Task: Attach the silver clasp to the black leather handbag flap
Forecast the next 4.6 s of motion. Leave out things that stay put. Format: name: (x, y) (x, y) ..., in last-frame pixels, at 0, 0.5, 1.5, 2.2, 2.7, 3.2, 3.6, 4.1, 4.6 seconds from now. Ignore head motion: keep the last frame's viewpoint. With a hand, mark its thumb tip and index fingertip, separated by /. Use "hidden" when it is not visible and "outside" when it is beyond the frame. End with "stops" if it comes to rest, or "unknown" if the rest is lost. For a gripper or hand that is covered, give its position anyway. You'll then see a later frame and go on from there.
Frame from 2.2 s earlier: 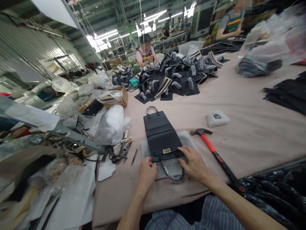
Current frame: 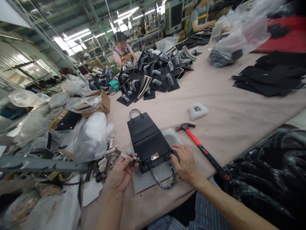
white-wrapped two-prong punch: (127, 157) (147, 143) (152, 146) (155, 144) (156, 145) (162, 145) (165, 146) stops
left hand: (132, 158)/(130, 156) (155, 145)/(152, 144) (159, 150)/(158, 149) (162, 149)/(161, 148) (161, 149)/(160, 148) (165, 149)/(165, 149) (166, 149)/(167, 148) stops
right hand: (173, 155)/(171, 151) (174, 157)/(171, 151) (173, 156)/(171, 151) (173, 155)/(171, 149) (176, 155)/(171, 149) (177, 156)/(172, 150) (177, 157)/(172, 151) (204, 148)/(202, 143) (196, 148)/(195, 146)

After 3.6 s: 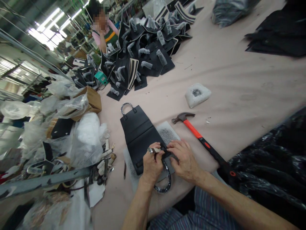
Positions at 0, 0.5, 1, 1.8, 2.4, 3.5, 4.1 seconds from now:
red and black claw hammer: (201, 139) (202, 139) (201, 138) (224, 122) (198, 141) (209, 137) (209, 137)
white-wrapped two-prong punch: (155, 151) (153, 149) (156, 149) (156, 148) (157, 149) (97, 160) (121, 173)
left hand: (159, 151)/(161, 149) (158, 151)/(160, 149) (159, 153)/(161, 150) (159, 154)/(161, 152) (160, 154)/(162, 153) (106, 160)/(111, 155) (128, 170)/(127, 167)
right hand: (173, 158)/(167, 152) (203, 146)/(201, 140) (195, 144)/(194, 141) (193, 170)/(202, 176) (190, 157)/(204, 163) (163, 155)/(158, 149) (163, 154)/(157, 148)

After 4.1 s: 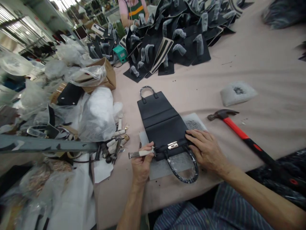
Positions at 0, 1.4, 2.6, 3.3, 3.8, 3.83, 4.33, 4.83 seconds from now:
white-wrapped two-prong punch: (143, 153) (146, 156) (150, 155) (149, 160) (150, 155) (151, 155) (155, 150) (152, 150)
left hand: (152, 152)/(150, 149) (155, 154)/(153, 151) (157, 154)/(157, 151) (157, 156)/(155, 152) (157, 153)/(156, 149) (157, 153)/(157, 149) (158, 151)/(161, 150) (158, 152)/(159, 149)

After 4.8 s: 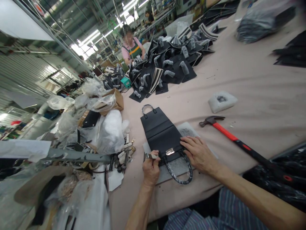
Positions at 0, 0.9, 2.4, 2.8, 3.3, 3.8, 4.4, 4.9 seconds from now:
red and black claw hammer: (235, 140) (232, 145) (228, 140) (235, 143) stops
white-wrapped two-prong punch: (151, 156) (155, 153) (156, 155) (154, 155) (143, 159) (136, 165) stops
left hand: (157, 157)/(158, 155) (156, 160)/(158, 157) (157, 160)/(159, 156) (158, 159)/(158, 155) (147, 159)/(148, 156) (152, 165)/(152, 161) (165, 163)/(167, 162) (161, 169)/(168, 166)
right hand: (187, 150)/(180, 143) (216, 139)/(224, 147) (215, 135)/(224, 144) (180, 151)/(175, 146) (178, 154)/(173, 152) (182, 149)/(178, 148) (185, 148)/(181, 149) (193, 153)/(194, 160)

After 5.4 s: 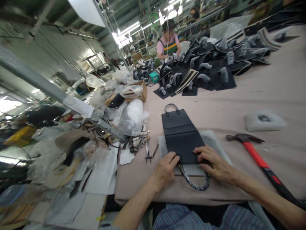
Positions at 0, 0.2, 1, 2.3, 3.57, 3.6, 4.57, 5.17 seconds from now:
red and black claw hammer: (263, 165) (263, 165) (263, 165) (263, 165) (260, 164) (261, 164) hidden (260, 158)
steel punch rod: hidden hidden hidden (172, 150) (182, 148) stops
left hand: (171, 166)/(179, 158) (170, 164)/(176, 156) (137, 148)/(138, 147) (181, 152)/(179, 149) (185, 153)/(187, 151) (185, 153)/(187, 151) (185, 154)/(187, 154) (186, 153)/(187, 150)
right hand: (199, 164)/(198, 164) (200, 164)/(191, 155) (202, 154)/(198, 150) (203, 151)/(200, 149) (256, 161)/(262, 161) (257, 163)/(264, 164) unknown

